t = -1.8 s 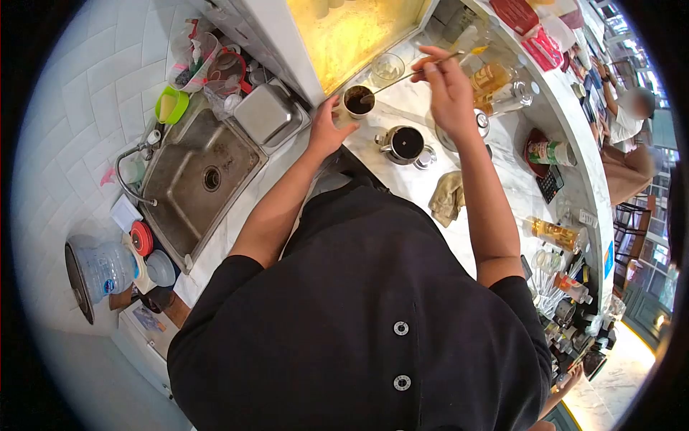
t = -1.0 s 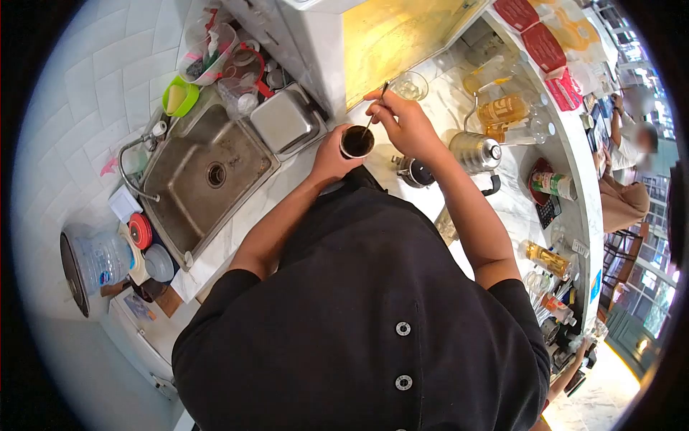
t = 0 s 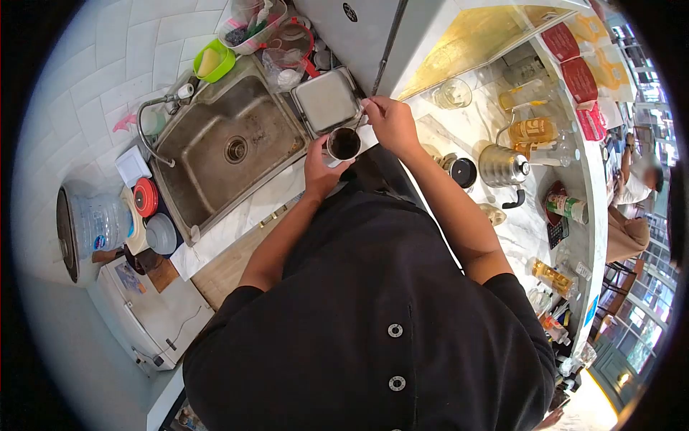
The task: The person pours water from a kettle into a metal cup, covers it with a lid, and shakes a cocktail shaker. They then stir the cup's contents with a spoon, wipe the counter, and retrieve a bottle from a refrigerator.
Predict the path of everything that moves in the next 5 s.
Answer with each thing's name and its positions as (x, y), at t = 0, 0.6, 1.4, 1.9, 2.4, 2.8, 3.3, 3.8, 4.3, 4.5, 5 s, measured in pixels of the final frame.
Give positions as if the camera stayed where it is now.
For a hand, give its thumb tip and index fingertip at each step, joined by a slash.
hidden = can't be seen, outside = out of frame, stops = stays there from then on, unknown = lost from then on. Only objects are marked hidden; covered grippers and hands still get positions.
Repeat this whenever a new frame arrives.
round steel lid: (472, 188) (472, 188) (472, 188) (472, 188) (464, 188) (451, 203) (433, 207) (433, 207) (466, 171) stops
left hand: (351, 160)/(329, 137) (352, 162)/(332, 136) (349, 172)/(328, 149) (377, 189)/(369, 171) (428, 193)/(426, 180) (426, 199)/(423, 191) (419, 204)/(412, 203) (419, 205)/(416, 204) (450, 177)/(448, 180) stops
right hand: (365, 103)/(367, 107) (374, 111)/(380, 106) (389, 126)/(391, 119) (493, 184)/(491, 174) (459, 200)/(471, 180) (451, 216)/(458, 197) (444, 222)/(438, 208) (462, 220)/(470, 202) (468, 205)/(481, 188) stops

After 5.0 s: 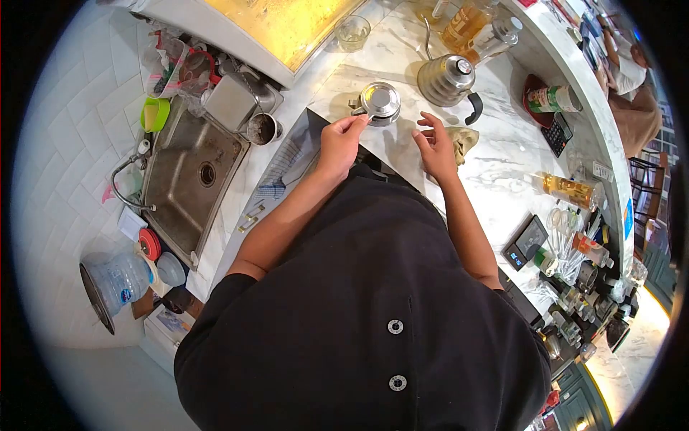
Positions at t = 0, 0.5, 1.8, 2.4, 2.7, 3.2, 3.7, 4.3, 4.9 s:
round steel lid: (380, 100) (380, 102) (386, 106) (454, 135) (493, 161) (508, 177) stops
glass mug with steel coffee filter cup: (379, 106) (379, 106) (382, 110) (446, 135) (484, 159) (498, 175) stops
left hand: (365, 117)/(370, 121) (364, 121)/(370, 126) (352, 108)/(354, 101) (414, 126)/(420, 116) (459, 145)/(466, 137) (481, 165)/(486, 157) (477, 171)/(484, 162) (406, 148)/(409, 137) (365, 151)/(368, 141)
right hand: (414, 133)/(422, 114) (412, 134)/(418, 115) (371, 127)/(409, 88) (428, 149)/(473, 120) (464, 169)/(506, 150) (482, 182)/(516, 168) (478, 186)/(511, 169) (460, 185)/(461, 190) (431, 143)/(466, 142)

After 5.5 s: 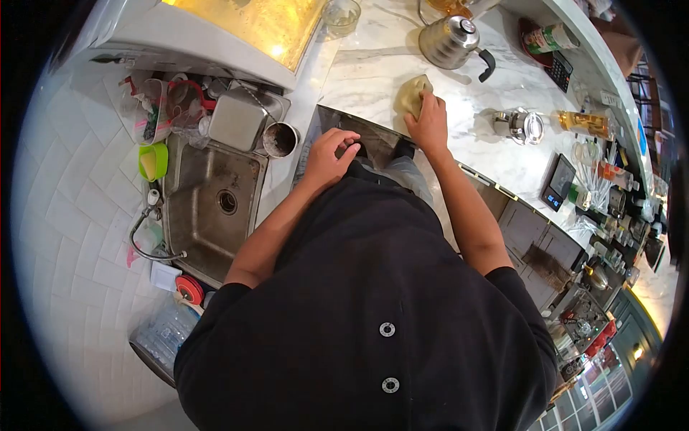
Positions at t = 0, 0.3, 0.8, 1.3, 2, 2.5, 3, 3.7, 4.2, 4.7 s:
metal cup with dark coffee: (280, 140) (280, 140) (280, 140) (280, 140) (280, 140) (280, 140) (280, 140) (283, 141) (287, 143) (270, 170)
long twisted bar spoon: (262, 106) (262, 106) (262, 106) (262, 106) (262, 106) (262, 106) (262, 106) (262, 101) (265, 110) (249, 128)
yellowish wiping cloth: (413, 97) (367, 65) (353, 98) (341, 116) (397, 103) (433, 119) (427, 104) (432, 113) stops
left hand: (356, 148)/(356, 138) (335, 157)/(335, 147) (329, 163)/(329, 152) (327, 166)/(326, 155) (336, 158)/(337, 148) (379, 150)/(379, 142) (350, 169)/(344, 161) (301, 157)/(260, 143) (296, 154)/(271, 141) (278, 180)/(256, 167)
right hand: (406, 114)/(422, 92) (369, 83)/(367, 56) (370, 119)/(357, 95) (359, 126)/(340, 108) (409, 122)/(399, 101) (442, 142)/(434, 117) (426, 121)/(432, 90) (253, 115)/(259, 100) (256, 117)/(264, 114) (244, 147)/(252, 142)

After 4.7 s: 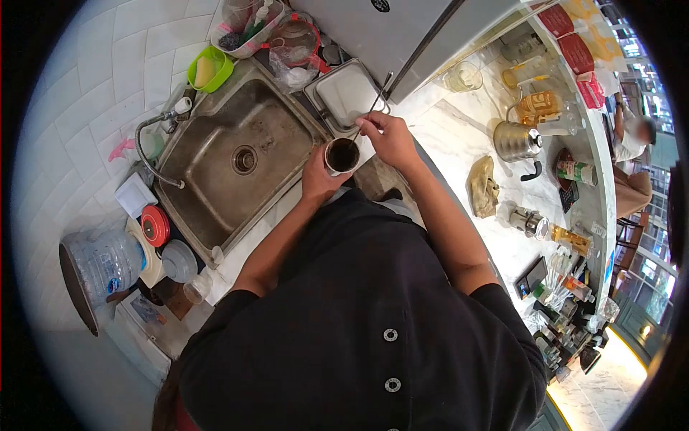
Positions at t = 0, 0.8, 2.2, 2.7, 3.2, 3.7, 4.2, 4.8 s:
long twisted bar spoon: (370, 110) (354, 109) (344, 106) (341, 106) (351, 104) stops
left hand: (350, 169)/(336, 145) (338, 170)/(320, 151) (346, 171)/(323, 151) (345, 171)/(323, 147) (346, 172)/(327, 148) (345, 173)/(324, 149) (344, 174)/(322, 148) (343, 176)/(315, 145)
right hand: (358, 122)/(362, 123) (348, 124)/(352, 122) (345, 124)/(353, 115) (334, 117)/(348, 111) (347, 117)/(351, 115) (345, 116)/(353, 113) (345, 118)/(353, 116) (438, 131)/(441, 129)

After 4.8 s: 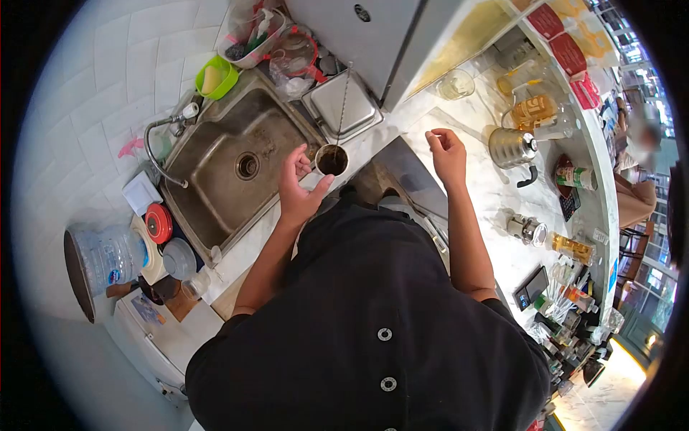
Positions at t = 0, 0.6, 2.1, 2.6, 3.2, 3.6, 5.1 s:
clear drinking glass: (455, 84) (457, 80) (496, 165) (496, 168) (521, 179) (530, 184) (524, 183)
steel gooseneck kettle: (512, 148) (512, 148) (512, 148) (518, 158) (541, 200) (545, 218) (548, 219)
left hand: (331, 177)/(306, 147) (425, 123)/(415, 93) (476, 177)/(482, 148) (492, 184)/(501, 151) (515, 192)/(520, 158) (522, 197)/(531, 168) (439, 86)/(405, 53)
right hand: (427, 135)/(431, 134) (447, 88)/(468, 68) (530, 160)/(539, 160) (537, 178)/(538, 172) (556, 222)/(557, 215) (557, 242)/(558, 235) (407, 100)/(418, 89)

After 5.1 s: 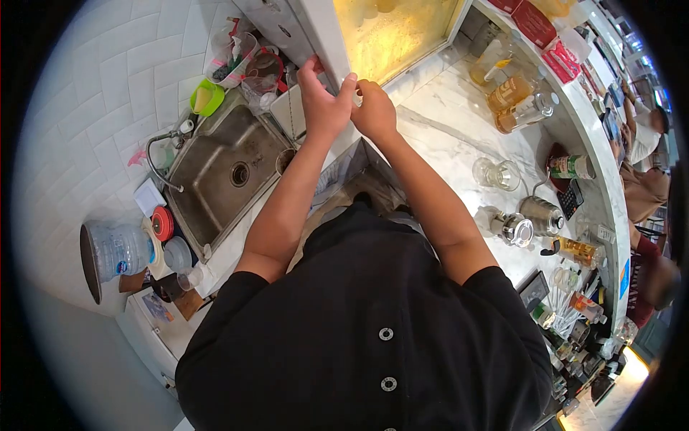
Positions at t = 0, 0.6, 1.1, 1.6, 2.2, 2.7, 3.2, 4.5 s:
glass mini-fridge door: (393, 38) (395, 31) (403, 33) (420, 44) (446, 62) (449, 67) (482, 62) (482, 62)
clear bottle with a little amber syrup: (526, 112) (526, 112) (526, 112) (526, 112) (526, 113) (523, 127) (454, 189) (403, 7)
left hand: (354, 79)/(318, 57) (342, 73)/(318, 56) (354, 81)/(331, 67) (396, 109)/(368, 96) (442, 142)/(416, 123) (438, 148)/(424, 129) (358, 152)/(353, 144) (336, 119)/(337, 113)
right hand: (342, 100)/(356, 88) (344, 102)/(355, 87) (382, 116)/(386, 100) (430, 110)/(435, 101) (542, 99)/(559, 105) (539, 121)/(548, 118) (456, 193)/(472, 175) outside

